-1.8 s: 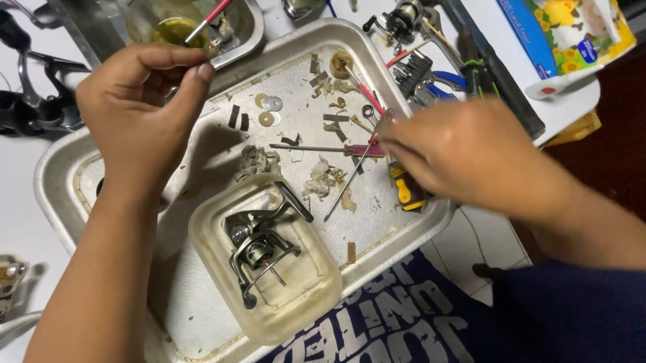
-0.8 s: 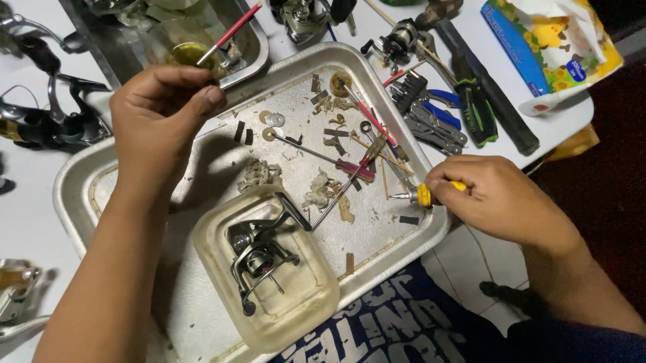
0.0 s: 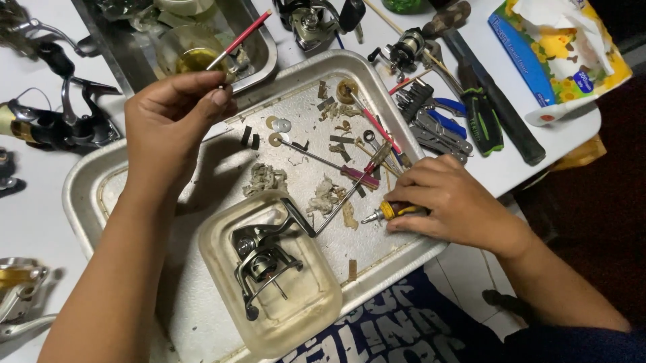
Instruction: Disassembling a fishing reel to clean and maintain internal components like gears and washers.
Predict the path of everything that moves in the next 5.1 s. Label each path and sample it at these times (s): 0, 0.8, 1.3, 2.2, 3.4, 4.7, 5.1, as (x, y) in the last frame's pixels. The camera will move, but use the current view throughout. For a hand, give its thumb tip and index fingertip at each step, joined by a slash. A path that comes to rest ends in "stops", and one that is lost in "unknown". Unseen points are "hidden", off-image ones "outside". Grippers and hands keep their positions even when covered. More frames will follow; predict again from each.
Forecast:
tiny metal reel bearing: (224, 87) (223, 89) (246, 105) (258, 116) (257, 115) (273, 120) (274, 124)
left hand: (225, 97)/(221, 80) (223, 98)/(217, 83) (242, 116)/(241, 99) (256, 125)/(254, 113) (258, 122)/(254, 116) (270, 129)/(259, 118) (272, 132)/(258, 131)
right hand: (392, 229)/(387, 199) (404, 86)/(395, 78) (320, 103)/(299, 92) (266, 104)/(264, 109) (274, 110)/(272, 106) (289, 117)/(287, 114) (287, 123)/(285, 123)

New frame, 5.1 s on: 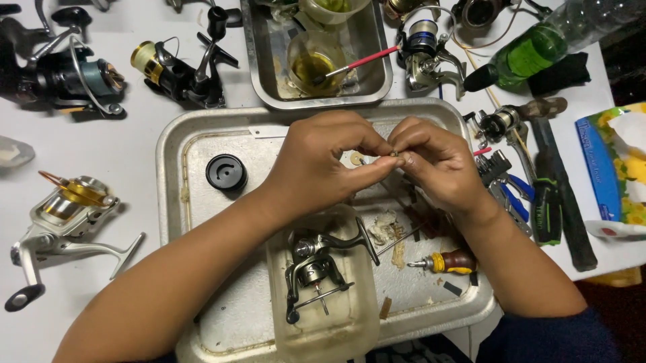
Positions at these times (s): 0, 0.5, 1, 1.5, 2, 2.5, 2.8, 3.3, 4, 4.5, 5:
tiny metal reel bearing: (395, 154) (397, 151) (416, 119) (411, 119) (400, 130) (404, 130) (407, 126) (400, 140) (396, 146) stops
short wooden toothpick: hidden hidden hidden hidden hidden (396, 126) (400, 122) (396, 137) (397, 146) stops
left hand: (399, 162)/(387, 157) (398, 160)/(394, 147) (418, 191)/(418, 100) (422, 200)/(419, 95) (419, 203)/(413, 96) (416, 201)/(419, 103) (412, 197)/(417, 106) (399, 157)/(408, 109) (387, 153)/(392, 142) stops
right hand: (401, 156)/(394, 154) (402, 153)/(393, 150) (420, 129)/(416, 129) (411, 139)/(408, 141) (404, 141)/(402, 141) (409, 139)/(412, 140) (412, 136)/(415, 139) (407, 142)/(412, 142) (404, 149)/(404, 147) stops

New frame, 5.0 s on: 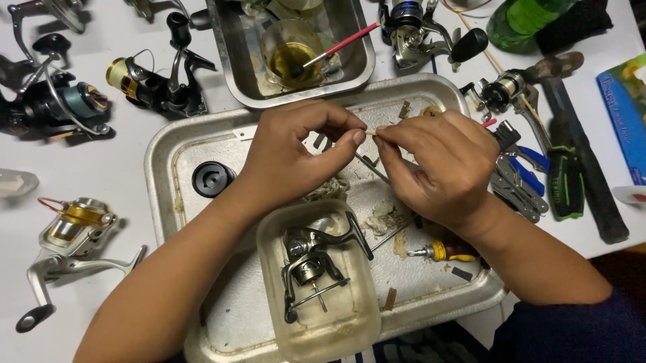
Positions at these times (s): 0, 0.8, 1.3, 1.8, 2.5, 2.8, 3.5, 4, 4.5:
right hand: (379, 131)/(383, 131) (377, 133)/(377, 132) (385, 137)/(383, 124) (384, 139)/(381, 129) (385, 139)/(377, 128) (386, 137)/(376, 128) (389, 140)/(384, 132) stops

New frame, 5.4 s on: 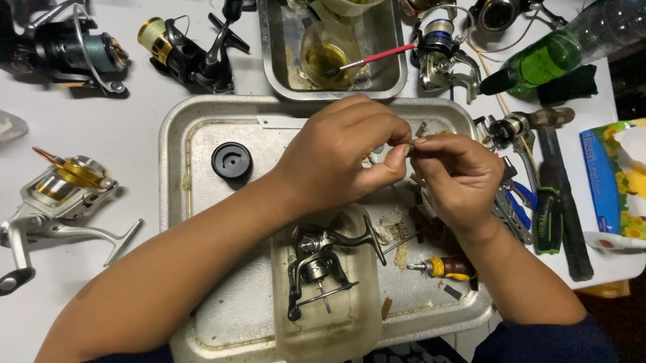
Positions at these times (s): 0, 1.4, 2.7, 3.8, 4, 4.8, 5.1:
tiny metal reel bearing: (411, 144) (412, 142) (404, 141) (417, 139) (419, 136) (407, 141) (396, 143)
left hand: (403, 145)/(403, 142) (407, 151)/(410, 143) (402, 146)/(406, 104) (409, 150)/(415, 141) (409, 155)/(418, 140) (404, 148)/(403, 147) (394, 138)/(391, 141)
right hand: (419, 155)/(420, 146) (415, 148)/(425, 132) (404, 147)/(408, 139) (415, 142)/(421, 139) (418, 140)/(421, 136) (409, 144)/(412, 143) (426, 138)/(421, 110)

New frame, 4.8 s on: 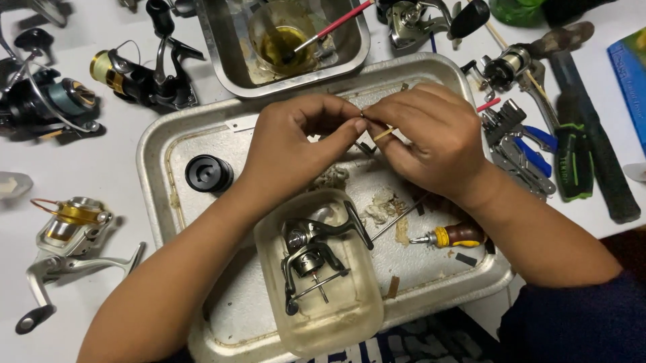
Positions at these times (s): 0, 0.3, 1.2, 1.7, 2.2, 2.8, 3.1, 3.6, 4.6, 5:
stubby yellow and brown screwdriver: (449, 236) (449, 236) (449, 236) (449, 236) (445, 238) (459, 158) (424, 154) (420, 159) (412, 150) (414, 150)
tiny metal reel bearing: (362, 114) (349, 119) (338, 97) (331, 85) (336, 89) (361, 126) (366, 136) (368, 143) stops
short wooden toothpick: (384, 133) hidden hidden (418, 173) (418, 173) hidden hidden hidden hidden hidden
left hand: (361, 123)/(361, 122) (347, 115)/(342, 119) (322, 79)/(316, 90) (333, 91)/(324, 96) (338, 96)/(328, 90) (358, 139)/(357, 117) (363, 147)/(362, 131) (365, 152)/(363, 140) stops
right hand: (365, 117)/(368, 116) (382, 106)/(371, 76) (399, 167)/(384, 142) (441, 134)/(410, 115) (433, 236)/(431, 220) (446, 171)/(446, 139) (409, 163)/(408, 133) (405, 167)/(402, 140) (399, 162)/(399, 144) (400, 161)/(400, 134)

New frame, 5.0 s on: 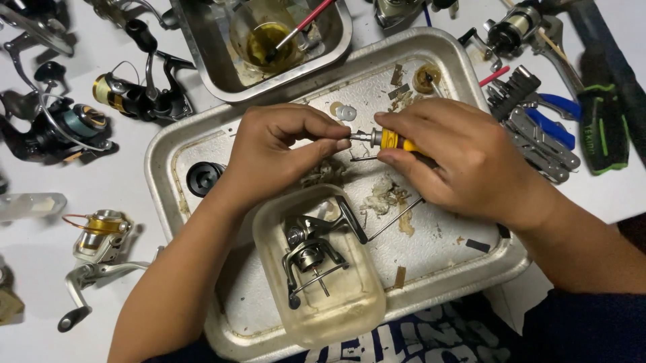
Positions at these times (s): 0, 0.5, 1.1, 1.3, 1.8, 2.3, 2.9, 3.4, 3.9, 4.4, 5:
stubby yellow and brown screwdriver: (396, 140) (394, 146) (392, 148) (397, 152) (395, 181) (391, 171) (392, 181) (388, 173) (389, 145) (379, 137) (388, 147)
tiny metal reel bearing: (349, 137) (348, 137) (345, 139) (345, 147) (344, 178) (344, 173) (345, 184) (335, 169) (310, 149) (307, 150) hidden
left hand: (345, 144)/(344, 136) (341, 143)/(343, 136) (338, 146)/(338, 138) (336, 154)/(337, 149) (337, 192)/(340, 181) (340, 184)/(342, 178) (332, 198)/(342, 186) (328, 173)/(332, 157) (305, 161)/(313, 141) (310, 164)/(302, 143) (226, 64)/(227, 44)
right hand: (382, 153)/(380, 125) (377, 158)/(381, 126) (369, 163)/(369, 131) (376, 167)/(365, 135) (377, 201)/(359, 167) (369, 189)/(365, 166) (374, 200)/(356, 168) (373, 196)/(355, 159) (385, 161)/(375, 128) (381, 147)/(370, 122) (308, 47)/(285, 31)

